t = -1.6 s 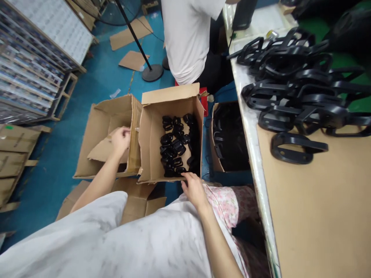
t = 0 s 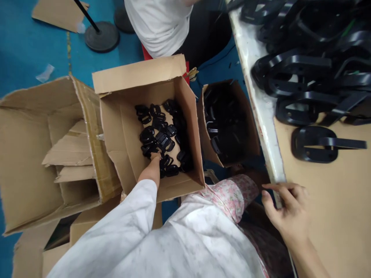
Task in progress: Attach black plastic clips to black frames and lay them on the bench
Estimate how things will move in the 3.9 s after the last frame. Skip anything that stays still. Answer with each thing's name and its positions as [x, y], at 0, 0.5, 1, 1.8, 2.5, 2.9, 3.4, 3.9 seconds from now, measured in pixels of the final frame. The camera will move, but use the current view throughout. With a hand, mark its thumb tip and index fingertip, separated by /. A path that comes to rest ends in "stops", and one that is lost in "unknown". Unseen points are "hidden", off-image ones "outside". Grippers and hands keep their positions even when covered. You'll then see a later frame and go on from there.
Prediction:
black plastic frame: hidden [170, 166] [169, 166] [189, 162] [335, 217] [323, 207] stops
black plastic frame: hidden hidden hidden [209, 188] outside outside hidden hidden
left hand: [161, 150]/[158, 150] [172, 156]/[169, 155] [178, 165]/[175, 162] [196, 177]/[194, 168] outside/[346, 215] [313, 192]/[295, 182] [154, 142]/[148, 140] unknown
right hand: [264, 188]/[264, 186] [264, 188]/[263, 185] [263, 186]/[262, 184] [196, 200]/[218, 160] outside unknown

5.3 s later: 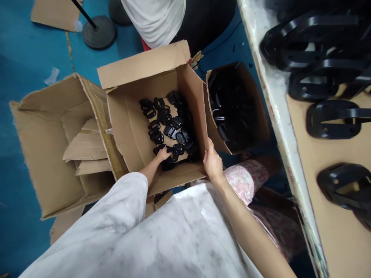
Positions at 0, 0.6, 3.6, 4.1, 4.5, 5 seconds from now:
stack of black plastic frames: hidden [192, 193] [195, 177] [195, 177] [209, 191] outside
bunch of black plastic frames: hidden hidden hidden [167, 153] [171, 144] outside
right hand: [207, 152]/[209, 139] [192, 189]/[185, 163] [197, 180]/[193, 174] [198, 180]/[194, 175] [214, 199]/[205, 185] outside

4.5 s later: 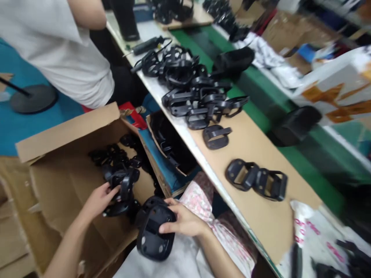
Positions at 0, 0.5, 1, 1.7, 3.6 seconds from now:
stack of black plastic frames: [157, 229] [320, 180] [267, 168] [261, 164] hidden
bunch of black plastic frames: [122, 192] [256, 138] [252, 143] stops
left hand: [123, 184]/[120, 189] [263, 144]/[252, 135] [249, 142]/[253, 139] [246, 193]/[257, 154] [136, 192]/[133, 190]
right hand: [158, 236]/[155, 223] [331, 186]/[325, 181] [284, 172]/[281, 164] [285, 172]/[279, 165] [163, 196]/[161, 180]

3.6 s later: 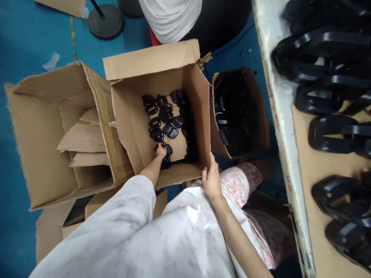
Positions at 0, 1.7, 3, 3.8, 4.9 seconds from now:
black plastic frame: [339, 198] [339, 198] [339, 198] [339, 198] outside
black plastic frame: [166, 151] [172, 161] outside outside outside
left hand: [171, 149]/[168, 146] [178, 154]/[177, 152] outside outside outside
right hand: [207, 168]/[211, 152] [204, 168]/[210, 150] outside outside outside

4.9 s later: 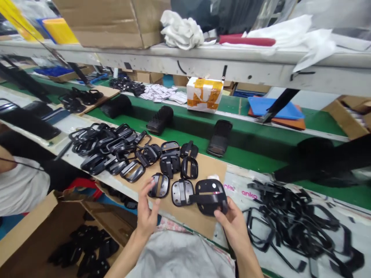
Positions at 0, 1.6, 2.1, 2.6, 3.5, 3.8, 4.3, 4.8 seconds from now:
black plastic frame: [210, 196] [206, 206] [204, 210] [205, 209] [206, 213] [208, 214] [211, 212] [210, 210]
thin black plastic clip: hidden [275, 173] [275, 184] [238, 215] [209, 198] [210, 196] [211, 195] [208, 200]
left hand: [158, 197]/[154, 182] [212, 200]/[212, 210] [211, 204]/[212, 206] [209, 198]/[209, 204] [202, 196]/[204, 202] [202, 196]/[206, 204] [207, 198]/[209, 206] [205, 198]/[205, 196]
right hand: [214, 209]/[215, 206] [279, 175]/[273, 172] [280, 182]/[282, 181] [238, 198]/[238, 197] [217, 202]/[213, 201] [217, 199]/[213, 198] [219, 197]/[215, 193] [204, 216]/[215, 188]

